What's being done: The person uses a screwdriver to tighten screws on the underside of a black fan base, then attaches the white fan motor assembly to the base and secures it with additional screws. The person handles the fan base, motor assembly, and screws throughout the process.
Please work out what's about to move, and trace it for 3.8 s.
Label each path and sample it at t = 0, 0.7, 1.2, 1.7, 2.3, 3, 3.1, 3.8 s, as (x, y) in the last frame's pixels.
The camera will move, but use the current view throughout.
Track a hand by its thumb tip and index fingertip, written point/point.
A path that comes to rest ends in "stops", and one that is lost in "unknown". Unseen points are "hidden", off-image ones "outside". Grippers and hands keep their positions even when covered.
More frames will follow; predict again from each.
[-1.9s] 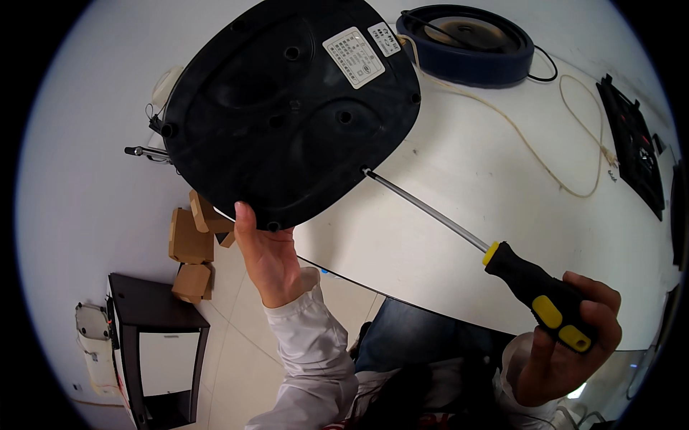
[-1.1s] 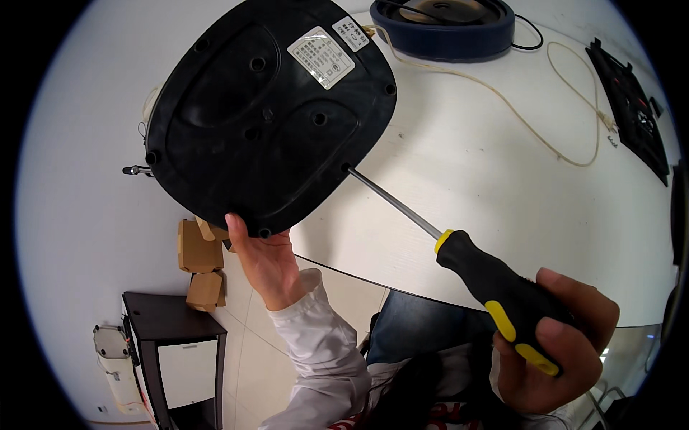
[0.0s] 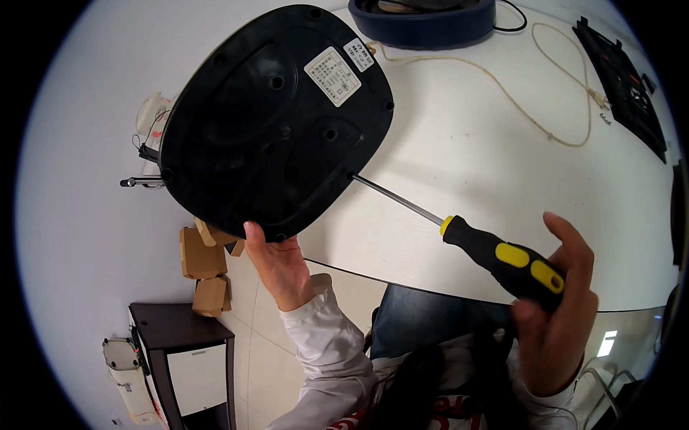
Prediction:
white desk fan body with black-bottomed base: (276, 126) (306, 134) (318, 148) (330, 145) (331, 143) (333, 147) (334, 147) (327, 150)
black and yellow screwdriver: (453, 229) (471, 229) (480, 221) (487, 223) (496, 223) (490, 225) stops
left hand: (239, 228)/(245, 199) (294, 226)/(287, 205) (321, 221)/(293, 196) (334, 221)/(307, 201) (340, 224)/(308, 198) (339, 228)/(310, 207) stops
right hand: (514, 303)/(548, 248) (518, 286)/(544, 243) (521, 264)/(546, 227) (531, 260)/(540, 237) (534, 262)/(542, 248) (524, 280)/(541, 247) (522, 282)/(541, 248) (535, 273)/(542, 256)

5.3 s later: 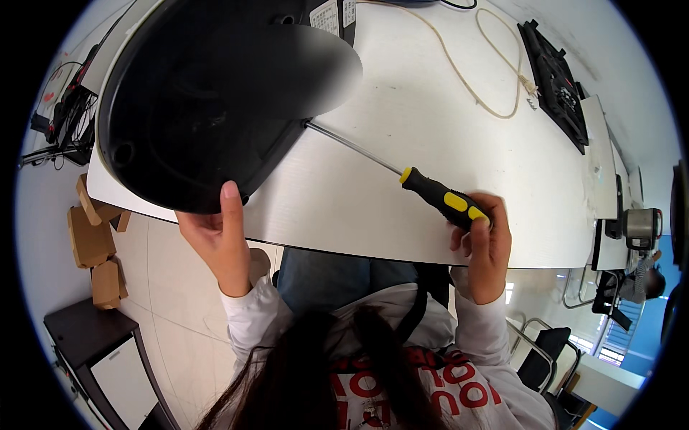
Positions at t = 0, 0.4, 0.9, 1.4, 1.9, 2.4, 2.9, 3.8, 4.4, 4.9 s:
white desk fan body with black-bottomed base: (221, 95) (218, 96) (219, 97) (218, 95) (219, 95) (225, 83) (235, 72) (221, 77) stops
black and yellow screwdriver: (408, 176) (407, 181) (403, 186) (404, 182) (407, 179) (402, 183) (439, 194) (571, 118) (552, 133) (524, 178)
left hand: (224, 184)/(201, 167) (226, 182)/(202, 167) (228, 181)/(199, 165) (224, 182)/(202, 167) (250, 195)/(183, 168) (248, 196)/(180, 171) (240, 201)/(177, 177) (462, 111)/(461, 92) (468, 89)/(468, 91) (467, 114)/(459, 106)
right hand: (464, 217)/(466, 206) (446, 226)/(465, 208) (431, 230)/(458, 192) (449, 217)/(467, 193) (441, 222)/(479, 190) (447, 214)/(474, 191) (470, 236)/(496, 206) (576, 152)/(561, 135) (567, 164)/(554, 152) (549, 198)/(543, 178)

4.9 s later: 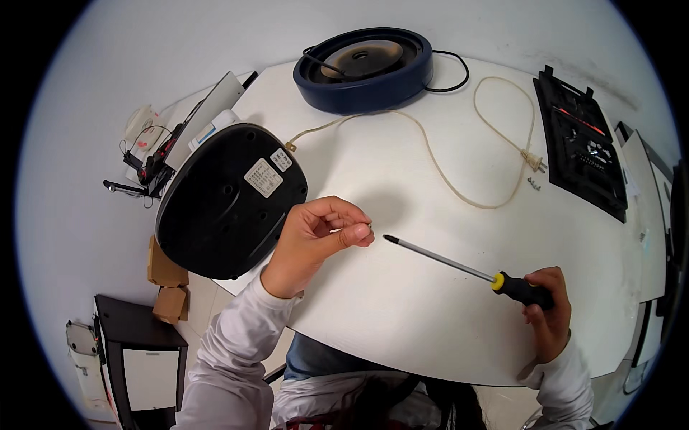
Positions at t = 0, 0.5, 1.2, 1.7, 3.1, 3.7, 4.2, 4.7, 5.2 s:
black and yellow screwdriver: (498, 282) (496, 284) (485, 291) (511, 280) (321, 313) (309, 315) (333, 321) (324, 317) (304, 319)
small silver screw: (370, 226) (380, 238) (375, 259) (419, 237) (227, 250) hidden hidden hidden hidden
left hand: (365, 231)/(366, 223) (374, 243)/(375, 231) (367, 263)/(370, 257) (257, 301)/(230, 287) (199, 234)/(210, 229) (226, 246)/(231, 240) (232, 251)/(234, 243) (235, 254)/(232, 239) (260, 333)/(270, 321)
right hand: (529, 305)/(530, 279) (526, 308)/(528, 282) (519, 313)/(522, 285) (534, 304)/(539, 279) (352, 360)/(362, 325) (338, 364)/(343, 335) (358, 365)/(384, 342) (347, 358)/(374, 328) (325, 388)/(374, 338)

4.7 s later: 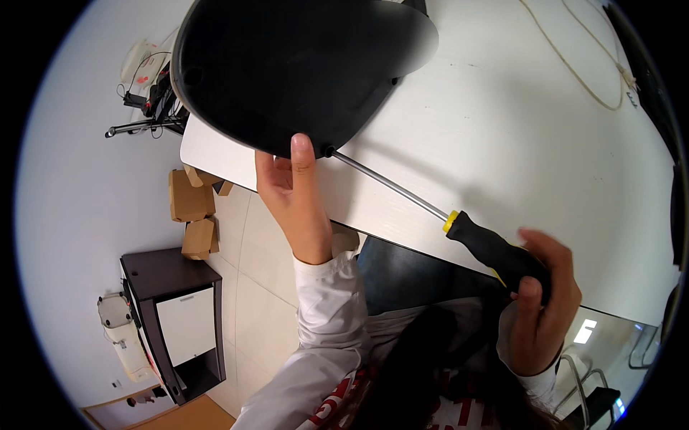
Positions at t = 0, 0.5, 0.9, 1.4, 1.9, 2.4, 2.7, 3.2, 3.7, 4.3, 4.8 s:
black and yellow screwdriver: (454, 224) (440, 230) (440, 229) (444, 230) (440, 225) (436, 228) (436, 222) (421, 216) (415, 231) (415, 241) (432, 239)
left hand: (300, 136)/(285, 120) (361, 264)/(368, 239) (449, 285)/(474, 224) (434, 313)/(475, 242) (432, 312)/(467, 226) (418, 293)/(460, 228) (429, 306)/(472, 212) (412, 288)/(453, 195) (405, 291)/(445, 226) (441, 295)/(473, 245) (457, 293)/(486, 246)
right hand: (498, 286)/(528, 237) (488, 341)/(537, 253) (478, 332)/(542, 266) (481, 345)/(543, 283) (472, 353)/(533, 263) (470, 320)/(536, 263) (466, 360)/(540, 263) (467, 325)/(524, 260) (459, 324)/(511, 283) (468, 324)/(510, 288) (468, 324)/(514, 287)

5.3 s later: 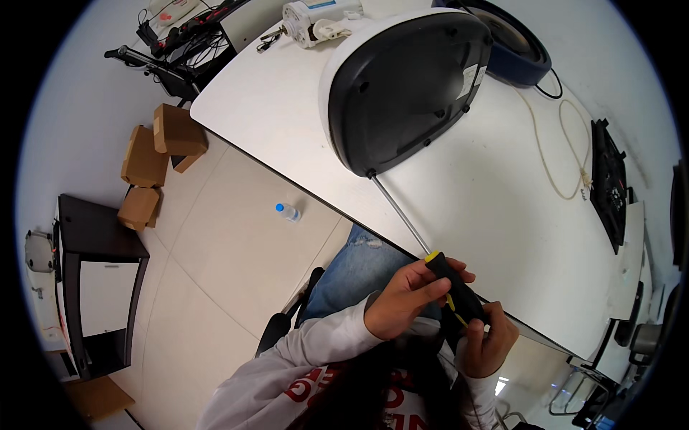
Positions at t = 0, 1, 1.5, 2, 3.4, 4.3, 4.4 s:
left hand: (446, 281)/(459, 262) (451, 280)/(468, 262) (448, 270)/(467, 256) (445, 269)/(462, 256) (443, 272)/(460, 256) (374, 217)/(325, 184) (371, 201)/(308, 164)
right hand: (455, 329)/(475, 307) (471, 311)/(487, 295) (475, 309)/(500, 289) (468, 308)/(499, 289) (466, 311)/(495, 294) (448, 302)/(466, 278) (447, 303)/(466, 280)

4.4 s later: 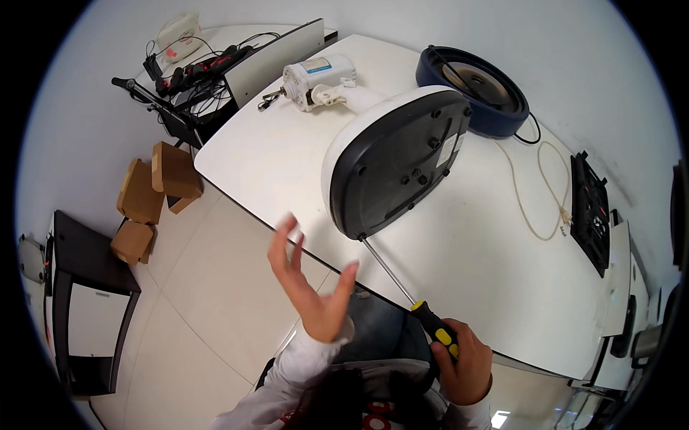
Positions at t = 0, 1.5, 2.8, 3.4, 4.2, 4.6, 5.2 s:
white desk fan body with black-bottomed base: (398, 161) (405, 167) (436, 200) (457, 207) (488, 234) (475, 228) (471, 228)
black and yellow screwdriver: (419, 309) (510, 293) (523, 226) (519, 225) (636, 168) (622, 125) (617, 122)
left hand: (359, 261)/(305, 230) (292, 75)/(316, 81) (315, 26)/(292, 24) (441, 10)/outside (578, 119)/(546, 22) (560, 117)/(500, 29) (564, 133)/(523, 66)
right hand: (431, 344)/(447, 323) (490, 317)/(485, 309) (507, 249)/(504, 215) (504, 250)/(504, 228) (619, 181)/(620, 139) (590, 126)/(602, 91) (594, 122)/(587, 98)

